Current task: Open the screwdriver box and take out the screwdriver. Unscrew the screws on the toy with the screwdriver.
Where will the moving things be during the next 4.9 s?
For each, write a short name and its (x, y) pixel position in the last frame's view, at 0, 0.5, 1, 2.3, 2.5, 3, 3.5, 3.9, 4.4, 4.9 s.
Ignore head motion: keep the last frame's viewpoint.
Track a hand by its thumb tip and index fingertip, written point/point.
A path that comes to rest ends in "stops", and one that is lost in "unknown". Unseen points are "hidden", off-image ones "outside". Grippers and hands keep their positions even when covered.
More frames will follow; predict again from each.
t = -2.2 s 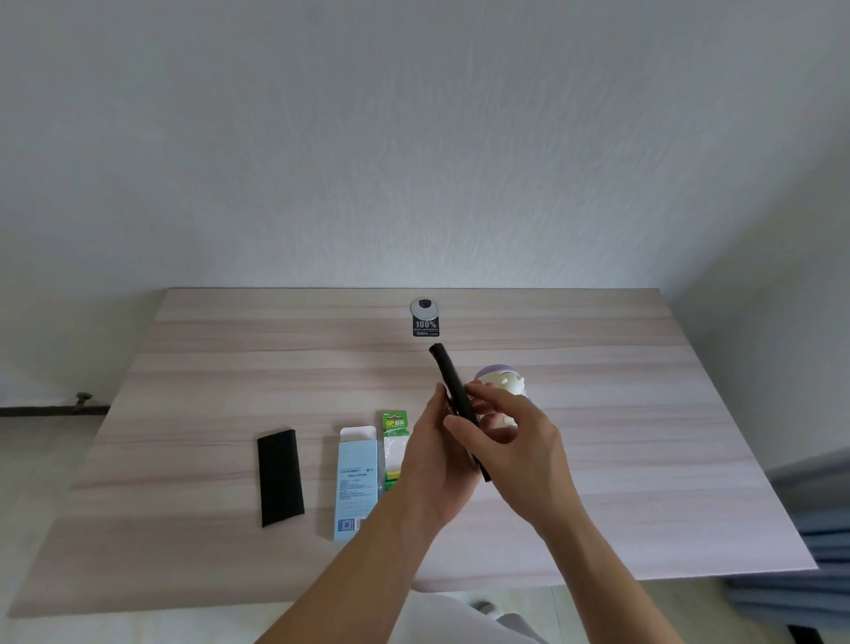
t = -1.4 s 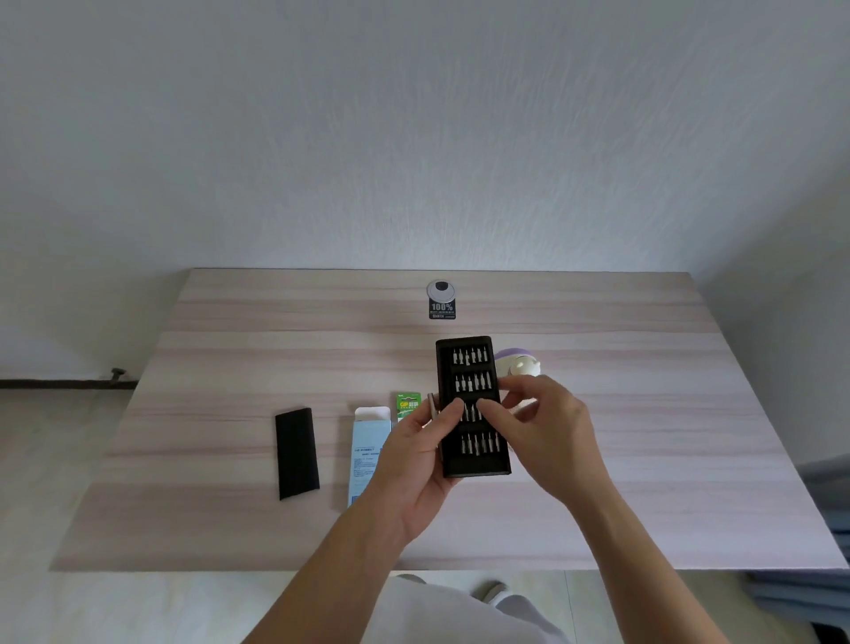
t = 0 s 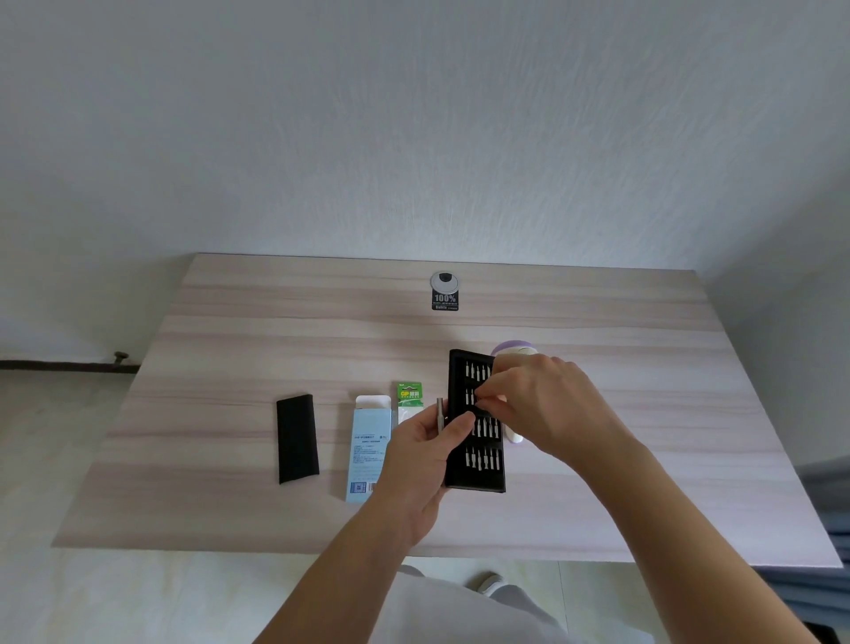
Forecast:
black screwdriver bit tray: (475, 421) (472, 418) (470, 415) (291, 464) (286, 456) (294, 440) stops
silver screwdriver handle: (440, 416) (435, 413) (434, 409) (249, 475) (249, 464) (260, 451) (239, 443) (373, 387) (523, 412) (567, 435)
small metal screwdriver bit: hidden hidden hidden hidden hidden hidden hidden (425, 396) (573, 406) (614, 433)
left hand: (472, 419)/(475, 404) (468, 416)/(472, 402) (466, 411)/(470, 398) (267, 473)/(279, 464) (264, 463)/(273, 457) (275, 447)/(265, 466) (249, 436)/(266, 441) (372, 396)/(379, 395) (538, 418)/(545, 421) (578, 441)/(584, 438)
right hand: (477, 390)/(477, 396) (477, 401)/(482, 406) (480, 394)/(485, 404) (316, 454)/(314, 464) (299, 452)/(296, 464) (302, 439)/(297, 447) (338, 431)/(333, 436) (427, 407)/(414, 389) (584, 415)/(578, 407) (624, 439)/(621, 436)

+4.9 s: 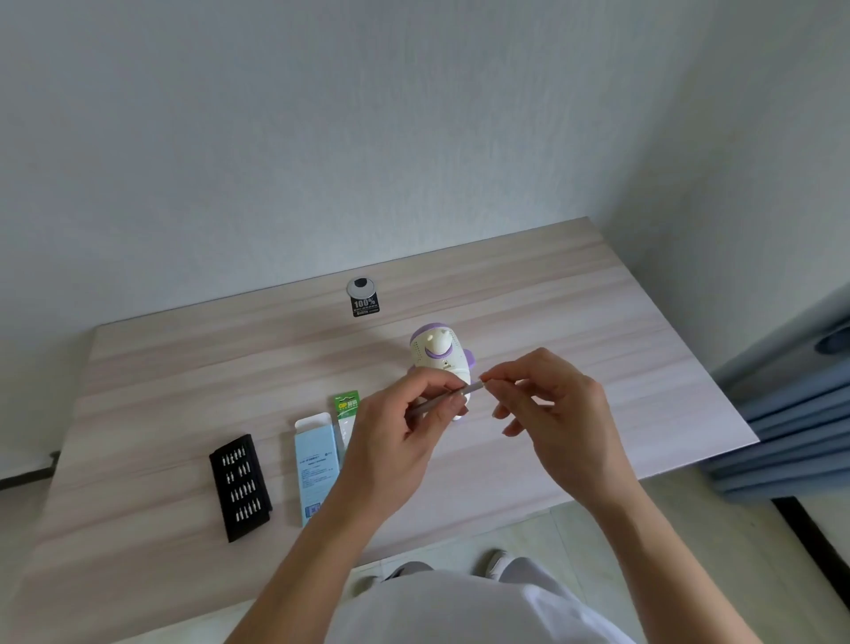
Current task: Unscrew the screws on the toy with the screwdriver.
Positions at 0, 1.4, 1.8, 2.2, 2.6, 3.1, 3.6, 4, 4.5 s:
silver screwdriver handle: (444, 398) (475, 381) (463, 364) (477, 355) (475, 371) (474, 372) (471, 369) (460, 357) (456, 348)
small metal screwdriver bit: (483, 384) (438, 363) (426, 354) (444, 347) (443, 363) (443, 365) (442, 364) (438, 360) (433, 357)
left hand: (455, 400)/(461, 396) (452, 368)/(456, 367) (436, 357)/(442, 360) (416, 353)/(410, 333) (448, 375)/(426, 331) (449, 374)/(430, 335) stops
right hand: (495, 387)/(486, 384) (469, 402)/(464, 389) (445, 367)/(449, 365) (464, 353)/(466, 355) (462, 370)/(464, 372) (461, 370)/(463, 372) (458, 366)/(461, 370) (456, 359)/(458, 359) (434, 350)/(465, 357)

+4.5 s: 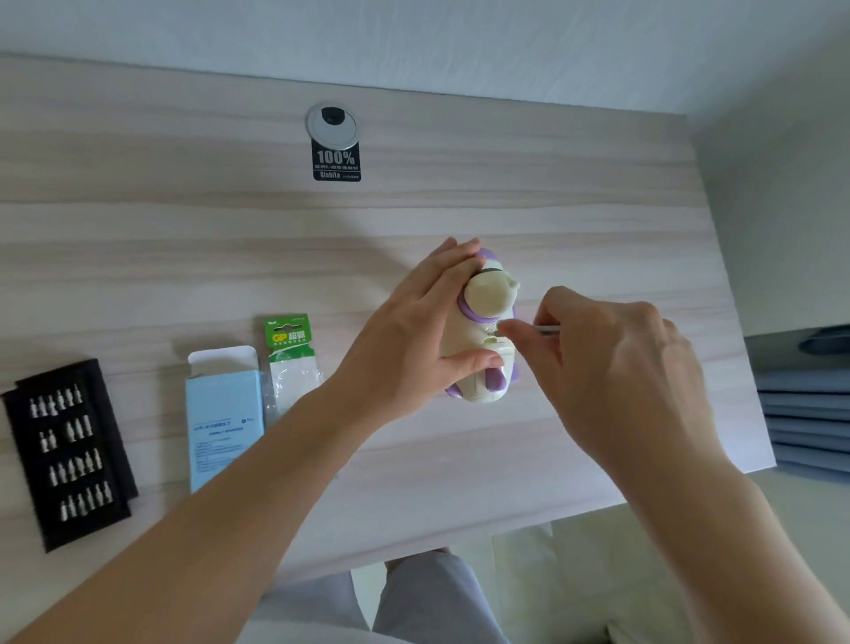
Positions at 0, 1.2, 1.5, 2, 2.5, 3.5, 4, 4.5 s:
right hand: (503, 321)/(554, 346) (527, 334)/(539, 351) (508, 301)/(547, 348) (508, 322)/(538, 352) (513, 309)/(541, 349) (528, 319)/(536, 327) (537, 330)/(530, 326) (529, 324)/(531, 305)

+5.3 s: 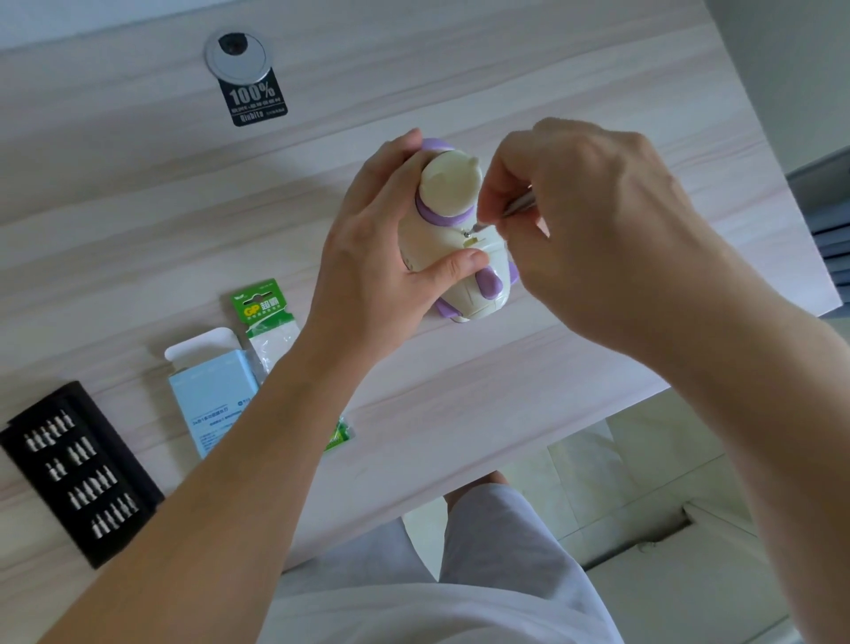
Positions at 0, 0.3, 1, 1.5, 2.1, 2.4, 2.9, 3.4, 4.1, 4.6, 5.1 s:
silver screwdriver handle: (521, 203) (527, 197) (538, 201) (537, 211) (600, 228) (551, 207) (501, 199) (498, 200) (501, 204) (506, 201) (564, 219)
small metal screwdriver bit: (471, 231) (470, 232) (472, 232) (471, 233) (522, 199) (518, 181) (475, 175) (473, 179) (474, 180) (480, 172) (495, 197)
left hand: (479, 251)/(438, 165) (481, 254)/(434, 167) (480, 255)/(434, 167) (479, 256)/(432, 165) (434, 227)/(397, 179) (444, 243)/(446, 242) (461, 228)/(463, 228) (444, 231)/(442, 235) (432, 218)/(430, 223) (457, 247)/(425, 219) (477, 240)/(411, 166)
right hand: (521, 222)/(495, 211) (505, 199)/(508, 215) (501, 204)/(514, 215) (508, 221)/(504, 217) (573, 215)/(570, 212) (570, 200)/(546, 234) (524, 197)/(511, 232) (520, 198)/(504, 238) (524, 198)/(501, 235) (525, 198)/(504, 228) (529, 212)/(537, 210)

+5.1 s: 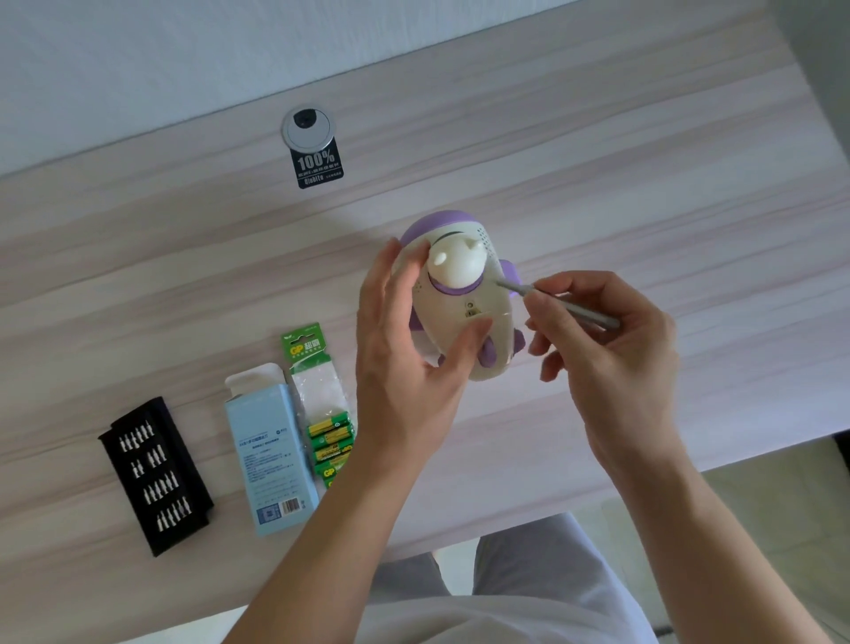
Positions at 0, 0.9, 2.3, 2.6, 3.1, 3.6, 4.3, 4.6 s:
silver screwdriver handle: (567, 307) (550, 310) (507, 328) (581, 288) (556, 313) (536, 326) (539, 343) (539, 343)
small metal screwdriver bit: (501, 281) (479, 311) (416, 334) (534, 264) (538, 290) (525, 299) stops
tiny metal screw: (470, 304) (470, 304) (395, 339) hidden hidden hidden (421, 370) (421, 370)
left hand: (484, 317)/(426, 248) (477, 324)/(429, 243) (380, 348)/(372, 334) (389, 373)/(384, 376) (410, 370)/(410, 370) (424, 375)/(415, 378) (348, 433)/(325, 420) (274, 498)/(254, 487)
right hand: (534, 297)/(540, 296) (518, 310)/(521, 314) (471, 336)/(467, 341) (601, 299)/(588, 292) (567, 326)/(561, 326) (538, 339)/(553, 345) (554, 286)/(568, 260) (486, 303)/(493, 267)

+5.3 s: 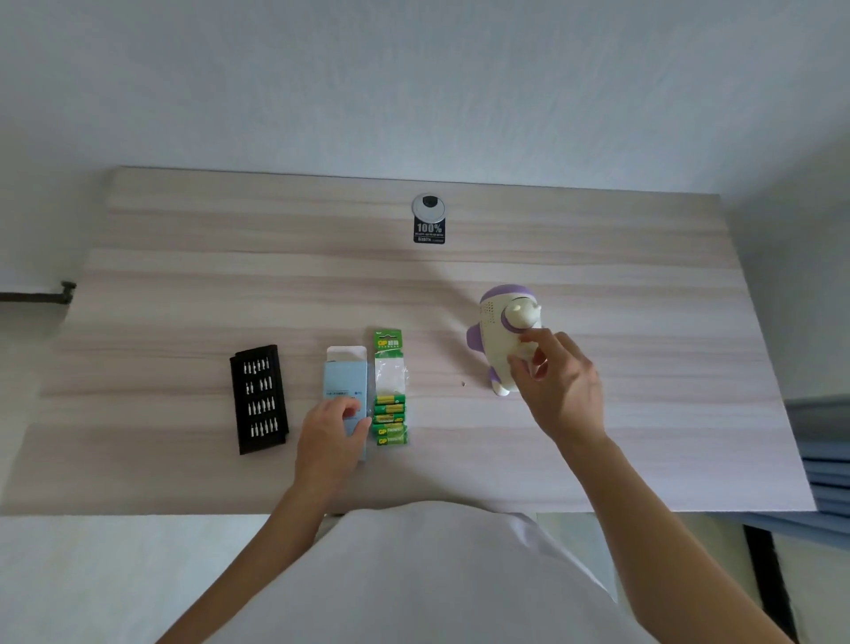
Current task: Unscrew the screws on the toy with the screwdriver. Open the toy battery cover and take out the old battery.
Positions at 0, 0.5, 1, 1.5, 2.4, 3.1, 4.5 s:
white and purple battery cover: hidden hidden hidden hidden (624, 362) (599, 380) (612, 380)
left hand: (365, 421)/(355, 413) (514, 376)/(480, 289) (520, 390)/(503, 287) (517, 390)/(502, 287) (524, 389)/(508, 284) (528, 386)/(502, 295) (505, 332)/(518, 318)
right hand: (520, 364)/(527, 353) (511, 363)/(529, 344) (513, 357)/(533, 343) (513, 360)/(533, 345) (598, 371)/(621, 356) (585, 390)/(599, 373) (527, 359)/(499, 360)

